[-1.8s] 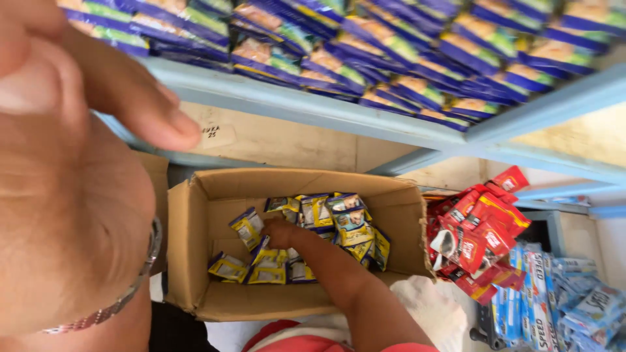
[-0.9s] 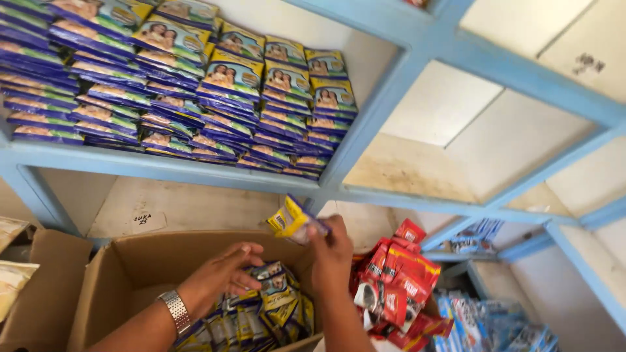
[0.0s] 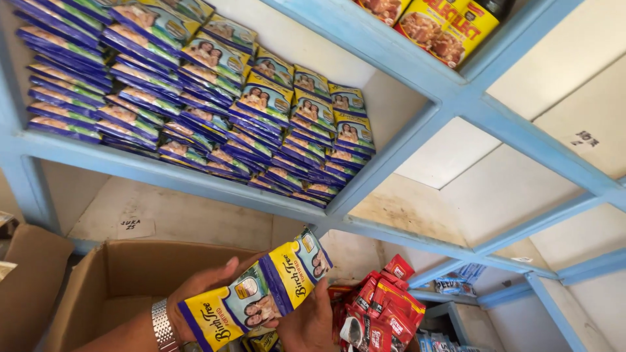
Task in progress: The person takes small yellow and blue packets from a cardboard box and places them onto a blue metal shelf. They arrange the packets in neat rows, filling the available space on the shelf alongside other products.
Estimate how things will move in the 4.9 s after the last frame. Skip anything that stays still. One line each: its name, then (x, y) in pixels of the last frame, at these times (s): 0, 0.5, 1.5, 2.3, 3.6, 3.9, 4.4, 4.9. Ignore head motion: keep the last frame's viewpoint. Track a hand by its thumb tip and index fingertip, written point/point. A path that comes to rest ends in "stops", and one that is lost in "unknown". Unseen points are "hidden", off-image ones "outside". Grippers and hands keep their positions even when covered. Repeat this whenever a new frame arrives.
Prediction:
yellow and blue Birch Tree twin packet: (260, 291) (310, 284) (234, 269) (252, 314) (276, 294) (269, 300) (270, 319) (267, 329)
left hand: (236, 256)/(280, 259) (273, 317)/(287, 291) (207, 213)/(206, 216) (256, 300)/(265, 285) (266, 295)/(272, 252) (267, 291)/(271, 281) (272, 316)/(272, 300) (276, 320)/(266, 312)
right hand: (323, 276)/(295, 257) (356, 273)/(332, 255) (259, 319)/(256, 293) (243, 318)/(245, 294) (313, 279)/(290, 261) (328, 279)/(306, 259) (307, 280)/(311, 293) (316, 279)/(319, 291)

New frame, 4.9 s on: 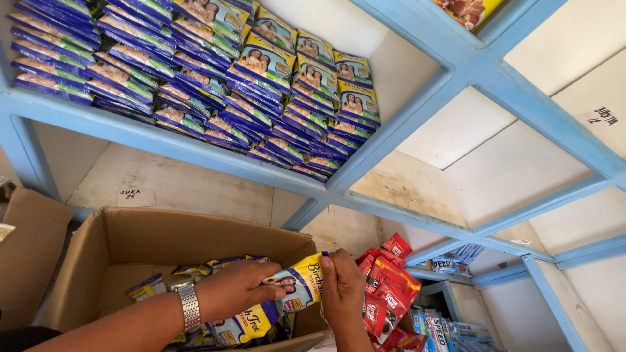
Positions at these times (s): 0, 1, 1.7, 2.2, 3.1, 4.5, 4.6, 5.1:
yellow and blue Birch Tree twin packet: (274, 303) (275, 277) (274, 277) (275, 282) (272, 270) (318, 258) (319, 256) (276, 274)
left hand: (282, 294)/(272, 287) (274, 259)/(283, 259) (271, 250)/(279, 259) (277, 257)/(280, 263) (272, 239)/(268, 242) (278, 276)/(271, 274) (280, 277)/(271, 275) (274, 262)/(278, 250)
right hand: (324, 256)/(326, 268) (299, 270)/(302, 249) (288, 276)/(287, 258) (305, 263)/(296, 253) (301, 258)/(276, 245) (332, 247)/(331, 235) (337, 244)/(334, 234) (278, 265)/(282, 251)

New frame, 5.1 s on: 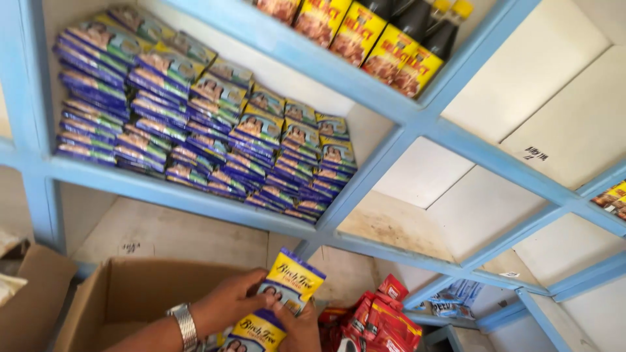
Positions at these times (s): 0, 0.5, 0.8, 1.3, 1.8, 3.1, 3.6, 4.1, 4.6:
yellow and blue Birch Tree twin packet: (274, 311) (276, 295) (262, 290) (251, 291) (273, 288) (290, 237) (287, 225) (290, 146) (274, 139)
left hand: (272, 298)/(275, 287) (266, 293)/(269, 288) (258, 278)/(264, 274) (249, 263)/(261, 260) (267, 277)/(276, 273) (244, 259)/(250, 245) (243, 252)/(242, 236) (257, 176)/(257, 168) (252, 152)/(253, 144)
right hand: (276, 303)/(279, 289) (277, 296)/(277, 278) (255, 311)/(259, 283) (250, 323)/(248, 295) unknown

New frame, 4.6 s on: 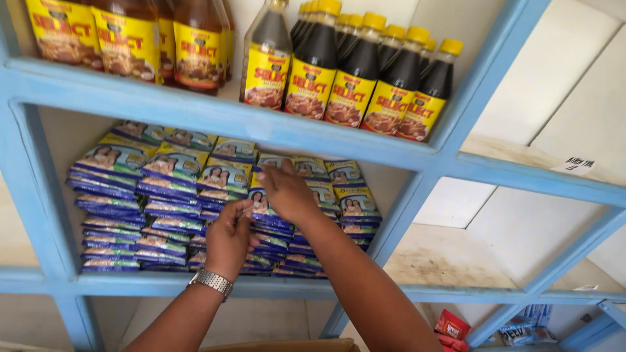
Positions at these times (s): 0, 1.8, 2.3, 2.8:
right hand: (266, 174)/(267, 166) outside outside outside

